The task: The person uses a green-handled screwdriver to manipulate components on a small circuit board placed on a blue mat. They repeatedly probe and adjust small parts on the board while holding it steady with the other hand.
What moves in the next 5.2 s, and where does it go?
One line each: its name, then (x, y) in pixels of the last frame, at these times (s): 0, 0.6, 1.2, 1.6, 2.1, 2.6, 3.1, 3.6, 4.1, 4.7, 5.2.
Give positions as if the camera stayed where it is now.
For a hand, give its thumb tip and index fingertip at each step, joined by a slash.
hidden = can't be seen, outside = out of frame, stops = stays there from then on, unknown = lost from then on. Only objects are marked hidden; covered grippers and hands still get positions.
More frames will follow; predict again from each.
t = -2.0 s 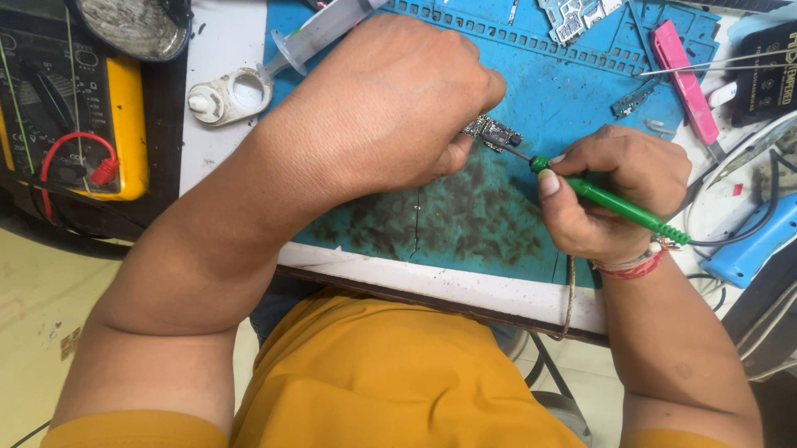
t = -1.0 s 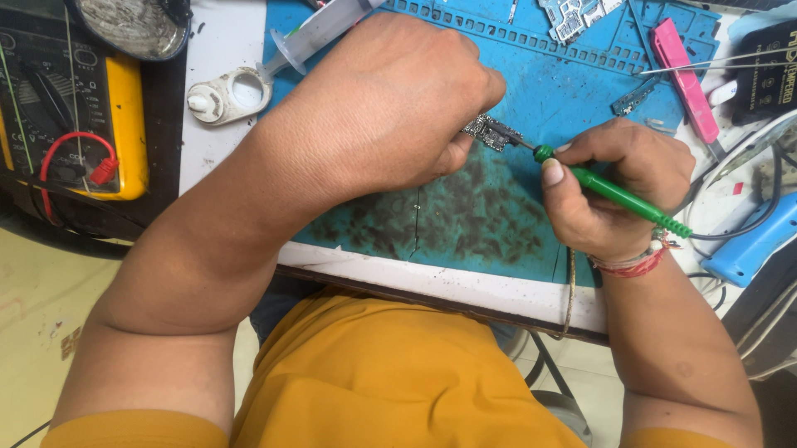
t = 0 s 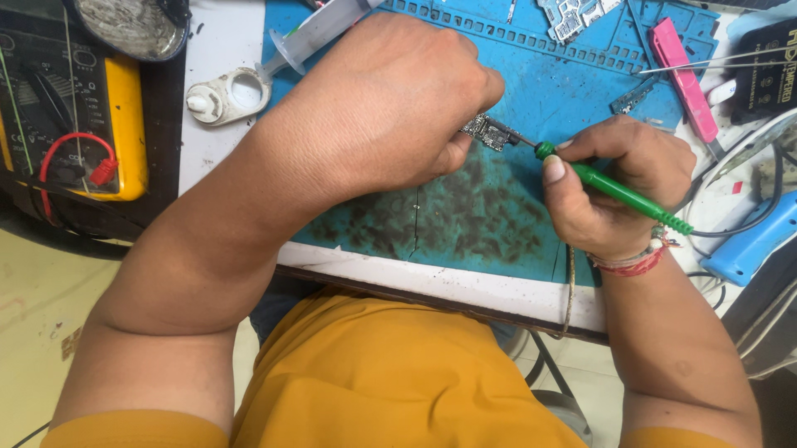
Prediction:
green-handled soldering tool: (596, 180) (595, 183) (592, 192) (591, 188) (593, 193) (610, 175) (654, 120) (619, 132) (580, 167) (571, 189) (566, 188)
small narrow circuit board: (478, 126) (479, 126) (479, 127) (477, 127) (478, 127) (478, 126) (503, 110) (462, 138) (478, 158) stops
left hand: (454, 132)/(451, 113) (455, 132)/(451, 111) (453, 131)/(451, 111) (454, 132)/(451, 111) (453, 132)/(451, 112) (449, 136)/(456, 107) (456, 139)/(473, 132) (438, 186)/(422, 147) (427, 180)/(436, 144) (431, 181)/(436, 154) (432, 179)/(437, 155)
right hand: (549, 154)/(573, 155) (550, 154)/(574, 155) (546, 160)/(570, 161) (545, 160)/(568, 161) (545, 161)/(568, 162) (577, 147)/(599, 147) (639, 95)/(658, 93) (586, 111)/(605, 106) (541, 155)/(554, 152) (530, 171)/(550, 167) (527, 170)/(545, 166)

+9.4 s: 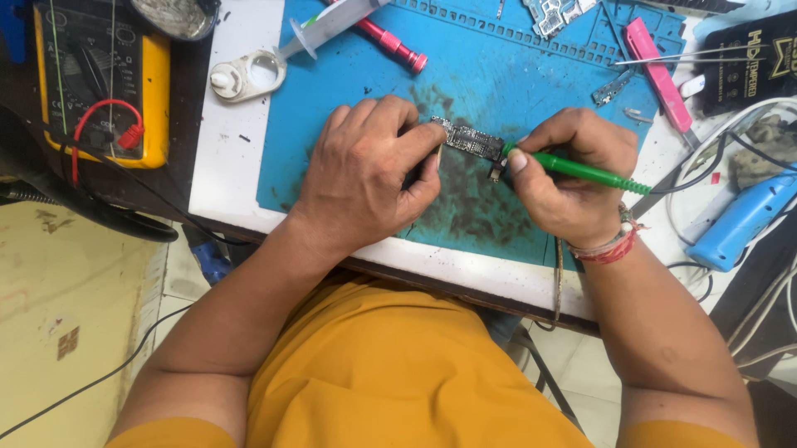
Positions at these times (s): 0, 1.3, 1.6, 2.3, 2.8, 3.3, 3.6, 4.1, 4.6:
green-handled soldering tool: (554, 163) (582, 139) (590, 120) (569, 134) (575, 145) (551, 160) stops
left hand: (434, 158)/(437, 135) (433, 156)/(435, 135) (432, 160)/(438, 128) (442, 164)/(430, 123) (466, 194)/(444, 102) (457, 187)/(448, 102) stops
right hand: (516, 151)/(533, 150) (553, 118)/(564, 123) (570, 103)/(574, 109) (539, 120)/(554, 111) (540, 125)/(556, 125) (516, 145)/(531, 143) (514, 146)/(528, 142) (512, 148)/(526, 143) (521, 143)/(534, 140)

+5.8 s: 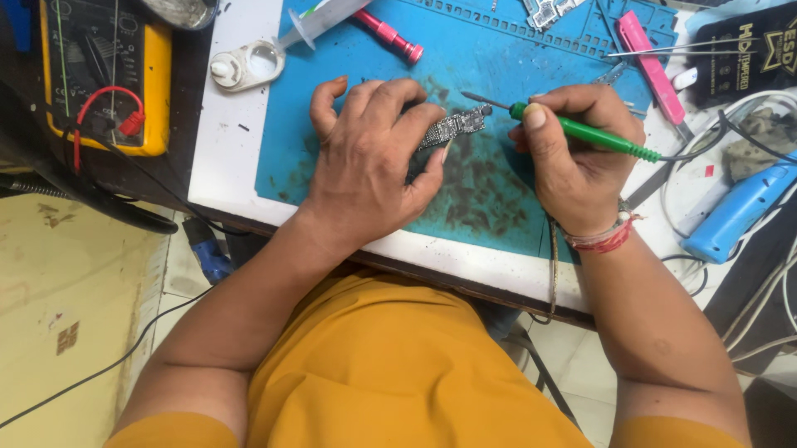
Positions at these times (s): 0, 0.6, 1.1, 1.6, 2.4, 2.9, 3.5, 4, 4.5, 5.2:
green-handled soldering tool: (564, 126) (547, 146) (547, 150) (551, 153) (553, 151) (552, 146) (551, 147) (566, 127) (582, 110) (561, 140)
small narrow circuit board: (442, 129) (444, 125) (441, 125) (443, 124) (445, 124) (444, 125) (444, 126) (445, 126) (443, 118) (449, 109)
left hand: (440, 157)/(436, 119) (439, 156)/(434, 119) (439, 154)/(434, 118) (439, 154)/(435, 119) (440, 155)/(436, 119) (440, 155)/(435, 119) (441, 155)/(434, 119) (438, 154)/(435, 121) (426, 151)/(449, 110) (444, 168)/(432, 79)
right hand: (533, 112)/(541, 115) (514, 133)/(526, 137) (512, 135)/(527, 135) (516, 137)/(529, 141) (516, 136)/(531, 141) (517, 133)/(529, 140) (518, 135)/(529, 140) (537, 109)/(545, 115) (557, 99)/(572, 95) (534, 124)/(544, 115)

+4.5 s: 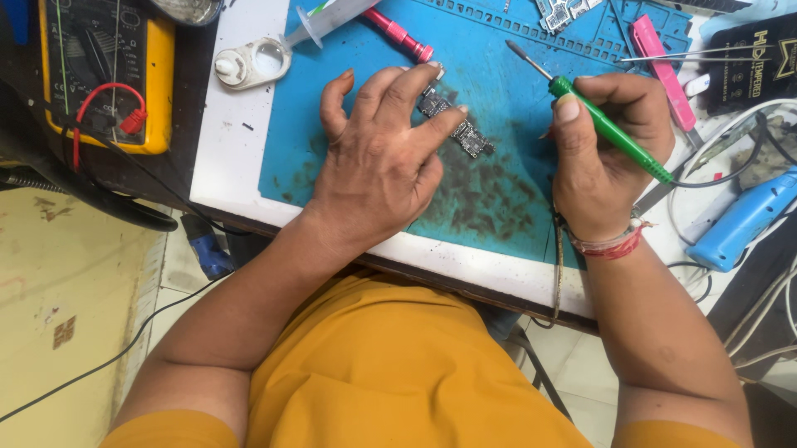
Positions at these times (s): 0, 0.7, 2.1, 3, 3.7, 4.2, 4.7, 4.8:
green-handled soldering tool: (594, 115) (573, 146) (557, 162) (557, 161) (562, 163) stops
left hand: (432, 154)/(456, 112) (450, 171)/(441, 81) (454, 173)/(454, 102) stops
right hand: (568, 103)/(584, 99) (545, 128)/(556, 119) (522, 150)/(536, 148) (525, 149)/(538, 153) (530, 148)/(545, 154) stops

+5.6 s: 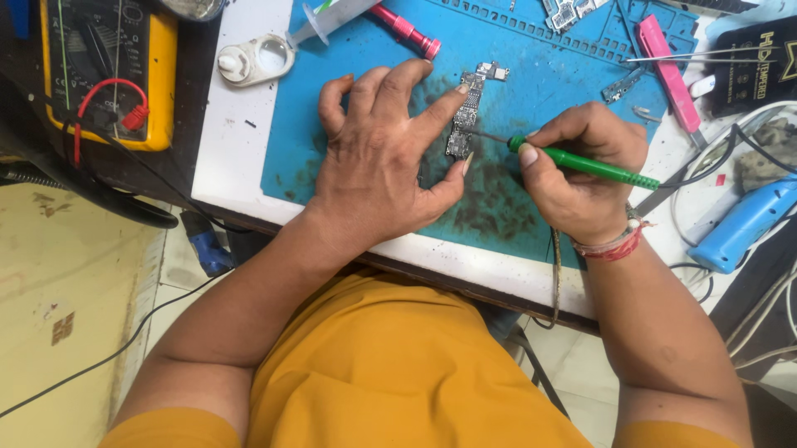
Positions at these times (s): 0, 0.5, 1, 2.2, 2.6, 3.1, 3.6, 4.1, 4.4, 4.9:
green-handled soldering tool: (562, 158) (559, 158) (561, 153) (567, 155) (565, 156) (585, 146) (568, 158) stops
left hand: (460, 168)/(459, 96) (459, 168)/(458, 95) (461, 167)/(458, 96) (460, 167)/(460, 96) (458, 166)/(463, 95) (454, 160)/(441, 118) (440, 153)/(451, 110) stops
right hand: (530, 142)/(543, 146) (528, 141)/(541, 145) (528, 141)/(542, 144) (532, 141)/(545, 147) (535, 141)/(549, 146) (551, 131)/(564, 139) (533, 140)/(549, 146) stops

